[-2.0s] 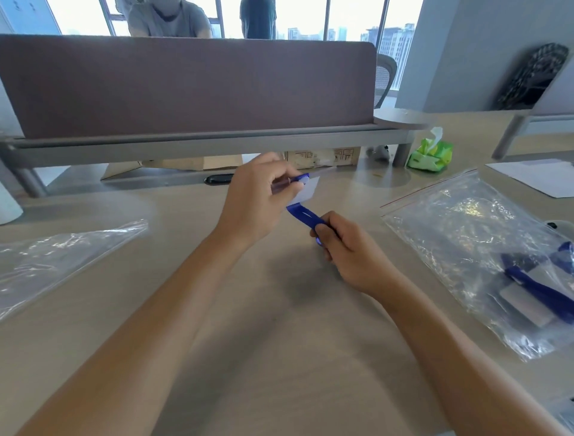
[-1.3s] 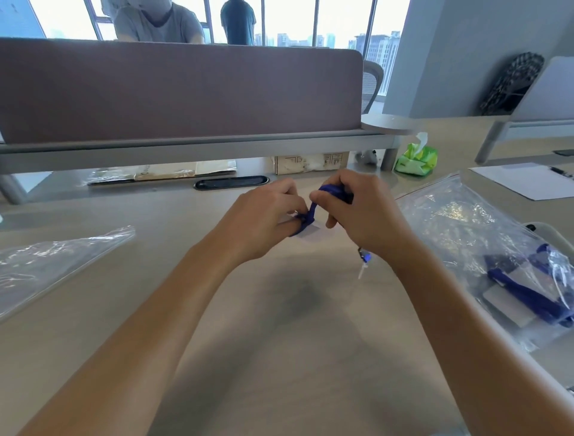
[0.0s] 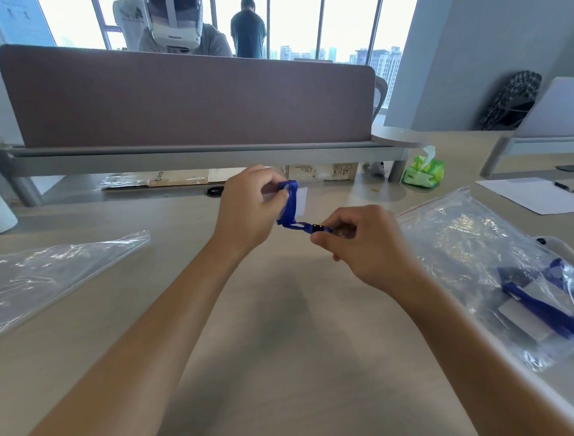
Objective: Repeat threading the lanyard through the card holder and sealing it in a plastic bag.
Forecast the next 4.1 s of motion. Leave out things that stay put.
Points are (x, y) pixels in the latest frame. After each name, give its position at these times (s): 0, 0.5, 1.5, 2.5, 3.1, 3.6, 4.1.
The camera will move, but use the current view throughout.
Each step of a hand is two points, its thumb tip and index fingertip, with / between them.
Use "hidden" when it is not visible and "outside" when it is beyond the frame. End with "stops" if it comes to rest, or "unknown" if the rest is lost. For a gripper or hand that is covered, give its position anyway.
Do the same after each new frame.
card holder with blue lanyard: (291, 203) (306, 232) (297, 238) (173, 258) (144, 245) (143, 247) (139, 242)
clear zip bag: (54, 274) (54, 274) (54, 274) (54, 274) (54, 274) (38, 282) (48, 277)
left hand: (281, 189)/(285, 190) (305, 217)/(311, 218) (298, 218)/(300, 215) (154, 241)/(159, 234) (88, 291)/(68, 261) (89, 297)/(64, 272) (48, 299)/(58, 295)
right hand: (314, 233)/(320, 237) (328, 209)/(326, 209) (303, 216)/(307, 213) (182, 238)/(184, 236) (154, 228)/(155, 233) (153, 229)/(156, 233) (149, 225)/(151, 229)

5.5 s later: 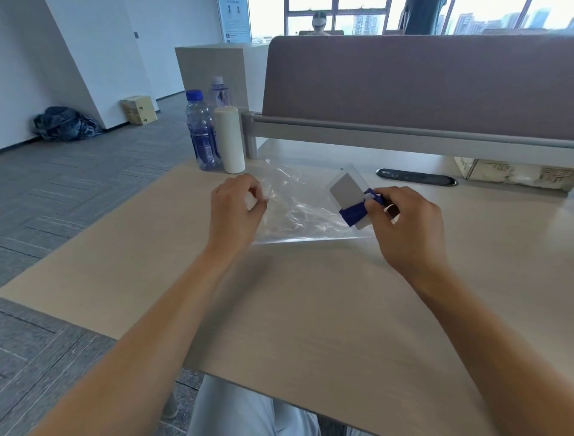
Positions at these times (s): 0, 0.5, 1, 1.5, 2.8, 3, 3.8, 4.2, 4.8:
card holder with blue lanyard: (354, 202) (319, 223) (354, 242) (401, 246) (416, 266) (417, 260) (387, 279) (358, 277) (422, 275)
clear zip bag: (300, 205) (281, 237) (311, 238) (284, 237) (299, 231) (304, 236) (306, 245) (309, 246) (384, 269)
left hand: (263, 201)/(257, 198) (208, 265)/(233, 242) (293, 273)/(303, 245) (342, 252)/(329, 246) (376, 248)/(375, 250) (381, 259)/(381, 259) (387, 260)/(389, 263) (388, 232)/(398, 228) (419, 179)/(419, 186)
right hand: (375, 199)/(369, 196) (343, 217)/(336, 220) (377, 232)/(371, 238) (424, 235)/(416, 242) (435, 244)/(428, 245) (443, 244)/(436, 245) (418, 274)/(405, 278) (384, 315)/(397, 319) (508, 279)/(513, 274)

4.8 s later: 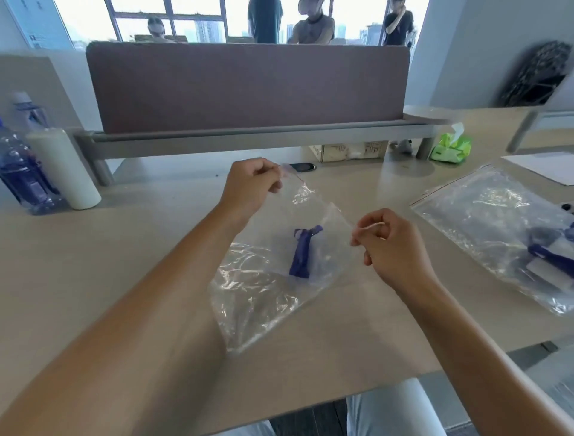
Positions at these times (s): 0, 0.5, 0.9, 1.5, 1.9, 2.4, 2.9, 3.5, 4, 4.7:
card holder with blue lanyard: (304, 252) (354, 208) (354, 216) (358, 214) (375, 213) (370, 219) (355, 248) (389, 259) (388, 260) (522, 264)
clear zip bag: (280, 256) (353, 143) (350, 158) (384, 144) (399, 155) (389, 190) (392, 215) (441, 214) (434, 213) (538, 193)
left hand: (279, 170)/(282, 177) (300, 44)/(300, 48) (344, 59)/(350, 59) (377, 30)/(385, 25) (387, 56)/(391, 58) (371, 135)/(373, 135) (386, 153)/(386, 156) (444, 134)/(449, 136) (437, 141)/(441, 143) (499, 90)/(498, 96)
right hand: (359, 232)/(360, 228) (450, 75)/(452, 63) (392, 64)/(392, 53) (392, 30)/(397, 38) (397, 62)/(400, 67) (386, 148)/(389, 148) (413, 176)/(418, 179) (529, 213)/(534, 212) (523, 213)/(530, 226) outside

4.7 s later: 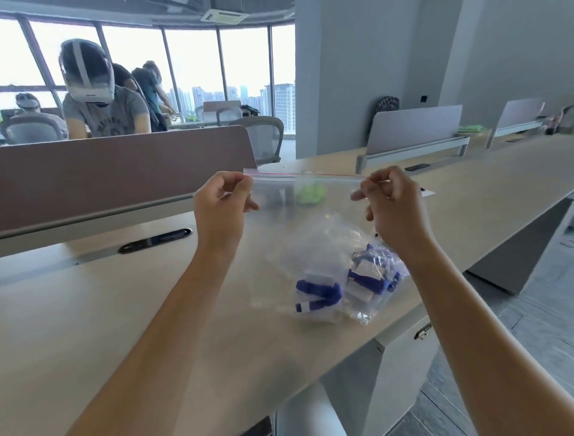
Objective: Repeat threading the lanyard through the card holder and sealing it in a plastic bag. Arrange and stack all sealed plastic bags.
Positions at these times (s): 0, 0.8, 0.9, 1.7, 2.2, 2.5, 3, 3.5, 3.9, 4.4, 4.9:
card holder with blue lanyard: (318, 296) (365, 276) (365, 280) (363, 271) (363, 271) (363, 271) (363, 271) (366, 279) (367, 292) (367, 297) (366, 303)
clear zip bag: (303, 243) (332, 265) (331, 270) (335, 261) (335, 261) (335, 261) (335, 261) (328, 259) (333, 283) (326, 295) (328, 297)
left hand: (247, 179)/(250, 182) (274, 236)/(276, 237) (273, 243)/(271, 240) (242, 306)/(230, 294) (242, 318)/(228, 299) (243, 323)/(227, 302) (245, 311)/(227, 297) (299, 234)/(286, 239) (287, 236)/(272, 248) (265, 267)/(267, 267) (278, 262)/(275, 274)
right hand: (368, 182)/(368, 185) (325, 199)/(325, 197) (317, 209)/(322, 202) (275, 311)/(275, 292) (263, 323)/(262, 297) (267, 326)/(267, 301) (282, 294)/(279, 286) (347, 221)/(344, 218) (332, 214)/(336, 208) (313, 219)/(313, 224) (324, 224)/(319, 222)

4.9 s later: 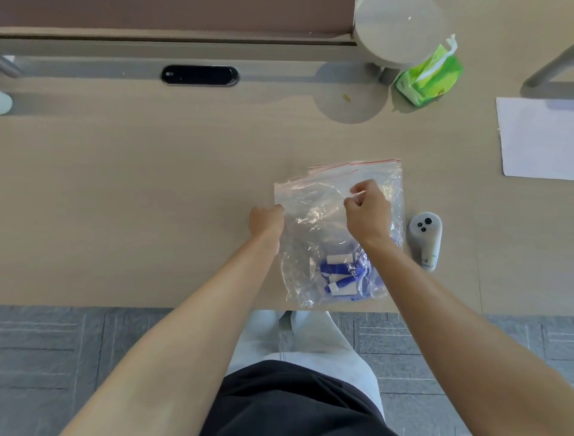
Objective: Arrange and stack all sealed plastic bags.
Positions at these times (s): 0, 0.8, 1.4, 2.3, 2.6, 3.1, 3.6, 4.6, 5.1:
card holder with blue lanyard: (341, 274) (345, 270) (362, 261) (358, 264) (358, 264) (359, 267) (364, 268) (415, 272) (522, 307)
clear zip bag: (325, 238) (341, 232) (350, 222) (351, 225) (350, 226) (351, 228) (358, 227) (423, 213) (537, 252)
sealed zip bags with lanyard badges: (350, 229) (363, 228) (373, 217) (372, 217) (372, 217) (376, 218) (384, 224) (480, 238) outside
left hand: (282, 211)/(277, 215) (320, 195)/(320, 206) (330, 189)/(320, 181) (349, 178)/(327, 156) (347, 179)/(340, 181) (339, 185)/(346, 184) (342, 191)/(346, 184) (430, 162)/(439, 163) outside
right hand: (353, 201)/(353, 192) (390, 203)/(387, 210) (399, 186)/(401, 184) (395, 183)/(417, 183) (390, 181)/(407, 194) (393, 180)/(395, 187) (407, 191)/(405, 188) outside/(553, 217) outside

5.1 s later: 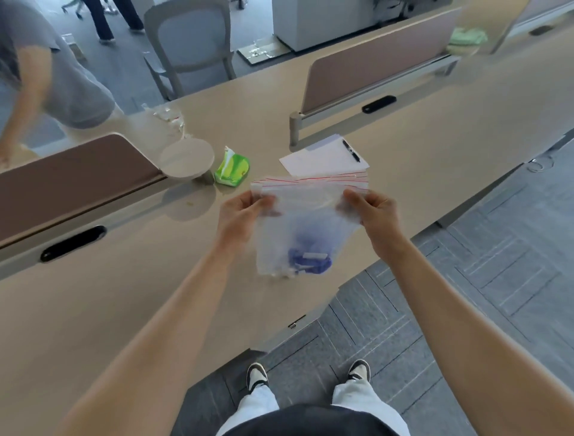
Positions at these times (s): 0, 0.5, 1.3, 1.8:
card holder with blue lanyard: (309, 261) (435, 238) (424, 154) (448, 179)
clear zip bag: (305, 227) (428, 204) (414, 133) (427, 160)
sealed zip bags with lanyard badges: (313, 225) (435, 202) (418, 130) (430, 155)
left hand: (274, 202)/(274, 200) (393, 178)/(393, 174) (384, 128)/(386, 122) (389, 148)/(394, 141)
right hand: (346, 194)/(341, 205) (464, 170)/(460, 175) (436, 111)/(433, 117) (430, 122)/(435, 136)

